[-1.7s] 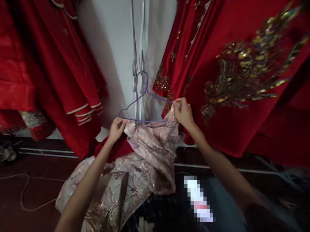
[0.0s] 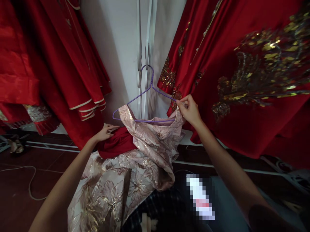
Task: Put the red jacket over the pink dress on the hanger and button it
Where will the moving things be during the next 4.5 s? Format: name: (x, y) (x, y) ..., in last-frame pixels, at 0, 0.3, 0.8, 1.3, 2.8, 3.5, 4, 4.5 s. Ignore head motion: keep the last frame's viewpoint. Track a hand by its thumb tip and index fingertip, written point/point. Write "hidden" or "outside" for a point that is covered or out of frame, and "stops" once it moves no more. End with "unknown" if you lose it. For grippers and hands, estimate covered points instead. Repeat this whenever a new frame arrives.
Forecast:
short red jacket: (118, 143) (118, 143) (117, 134) (132, 125) (141, 112) (149, 120) stops
purple wire hanger: (151, 91) (151, 90) (151, 90) (148, 90) (144, 89) (149, 88) stops
left hand: (113, 135)/(119, 129) (116, 134)/(116, 132) (117, 106)/(116, 111) (140, 93)/(138, 95) (132, 101)/(129, 103) (137, 105)/(136, 105) (145, 117)/(143, 113) (142, 128)/(136, 123)
right hand: (177, 101)/(181, 103) (178, 102)/(180, 103) (179, 101)/(181, 102) (179, 96)/(177, 106) (197, 109)/(194, 106) (157, 115)/(156, 111) (156, 118)/(158, 115) (150, 131)/(150, 123)

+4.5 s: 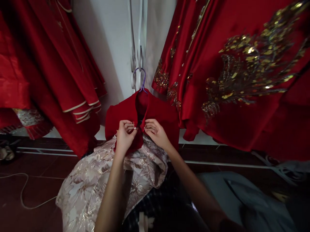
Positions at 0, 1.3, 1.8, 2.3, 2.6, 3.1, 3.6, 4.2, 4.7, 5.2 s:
short red jacket: (141, 122) (142, 120) (141, 120) (142, 122) (142, 121) (144, 124) (147, 128) (144, 126) stops
left hand: (138, 129)/(132, 124) (141, 130)/(140, 128) (142, 128)/(143, 127) (137, 138)/(136, 132) (147, 147)/(148, 145) (151, 146)/(149, 135) (165, 166)/(166, 136) (135, 130)/(133, 132) (136, 142)/(140, 142) (127, 134)/(122, 130)
right hand: (145, 131)/(145, 123) (143, 128)/(141, 122) (144, 126)/(140, 117) (152, 139)/(153, 135) (154, 131)/(158, 128) (175, 121)/(175, 120) (177, 121)/(173, 122) (160, 128)/(157, 127) (137, 142)/(137, 135) (137, 138)/(138, 134)

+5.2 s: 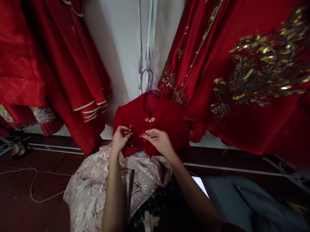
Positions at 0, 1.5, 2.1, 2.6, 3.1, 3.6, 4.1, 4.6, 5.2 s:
left hand: (133, 133)/(128, 130) (128, 148)/(134, 145) (131, 144)/(132, 142) (131, 146)/(130, 146) (127, 146)/(128, 149) (128, 149)/(130, 150) (127, 147)/(128, 149) (127, 147)/(127, 143) (131, 149)/(130, 146)
right hand: (144, 137)/(145, 133) (151, 144)/(149, 143) (145, 138)/(145, 138) (134, 143)/(135, 143) (134, 145)/(134, 145) (134, 145)/(135, 145) (134, 145)/(135, 145) (146, 135)/(147, 130) (139, 143)/(140, 137)

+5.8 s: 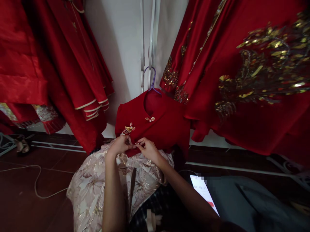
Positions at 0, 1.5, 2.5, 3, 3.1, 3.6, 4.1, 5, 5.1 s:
pink brocade dress: (136, 167) (136, 167) (136, 167) (136, 167) (136, 167) (143, 160) stops
short red jacket: (152, 126) (155, 126) (161, 126) (149, 108) (152, 109) (127, 134) (124, 138) stops
left hand: (135, 147)/(131, 146) (147, 123)/(147, 123) (153, 117)/(154, 114) (121, 110)/(122, 103) (120, 109)/(122, 107) (124, 124)/(127, 121) (132, 107)/(131, 112) (157, 123)/(158, 121) (158, 126)/(158, 126)
right hand: (138, 145)/(138, 143) (151, 159)/(150, 156) (158, 105)/(154, 101) unknown

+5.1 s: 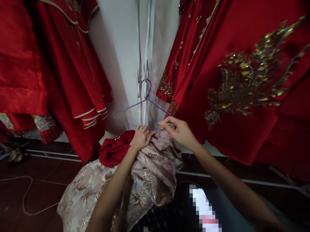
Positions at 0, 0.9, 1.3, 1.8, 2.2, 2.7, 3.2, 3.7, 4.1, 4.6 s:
pink brocade dress: (138, 171) (140, 172) (145, 172) (143, 170) (141, 170) (141, 169) (142, 169) (142, 170) (141, 170) (141, 172)
short red jacket: (115, 148) (115, 148) (115, 148) (115, 148) (115, 148) (115, 148) (115, 148) (115, 148) (121, 151) (132, 139)
purple wire hanger: (147, 101) (147, 101) (153, 101) (155, 101) (154, 101) stops
left hand: (154, 136)/(154, 135) (152, 139)/(152, 140) (168, 135)/(168, 138) (132, 124)/(131, 129) (120, 127)/(121, 127) (118, 125)/(119, 125) (124, 120)/(125, 120) (120, 138)/(122, 134) (120, 138)/(120, 138) (132, 103)/(131, 110)
right hand: (164, 125)/(161, 127) (205, 118)/(203, 117) (182, 107)/(180, 107) (184, 107)/(184, 109) (183, 108)/(184, 109) (182, 109)/(183, 110) (181, 110)/(183, 111) (178, 110)/(181, 113) (179, 111)/(181, 113) (179, 115)/(181, 116)

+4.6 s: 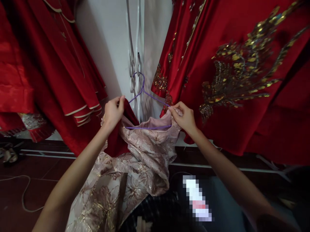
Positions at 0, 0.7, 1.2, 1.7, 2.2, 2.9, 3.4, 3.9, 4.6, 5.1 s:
short red jacket: (117, 133) (126, 130) (124, 128) (113, 128) (123, 123) (129, 119) (125, 117) (136, 120) (127, 124) (131, 129)
purple wire hanger: (143, 94) (140, 96) (139, 96) (139, 95) (140, 95) (141, 95) (136, 95) (140, 96) stops
left hand: (123, 98)/(123, 105) (138, 100)/(136, 105) (130, 107)/(127, 111) (121, 104)/(123, 107) unknown
right hand: (171, 109)/(173, 110) (167, 112)/(169, 114) (149, 119)/(151, 121) (141, 118)/(136, 118) (143, 123)/(140, 122) (167, 104)/(163, 99) unknown

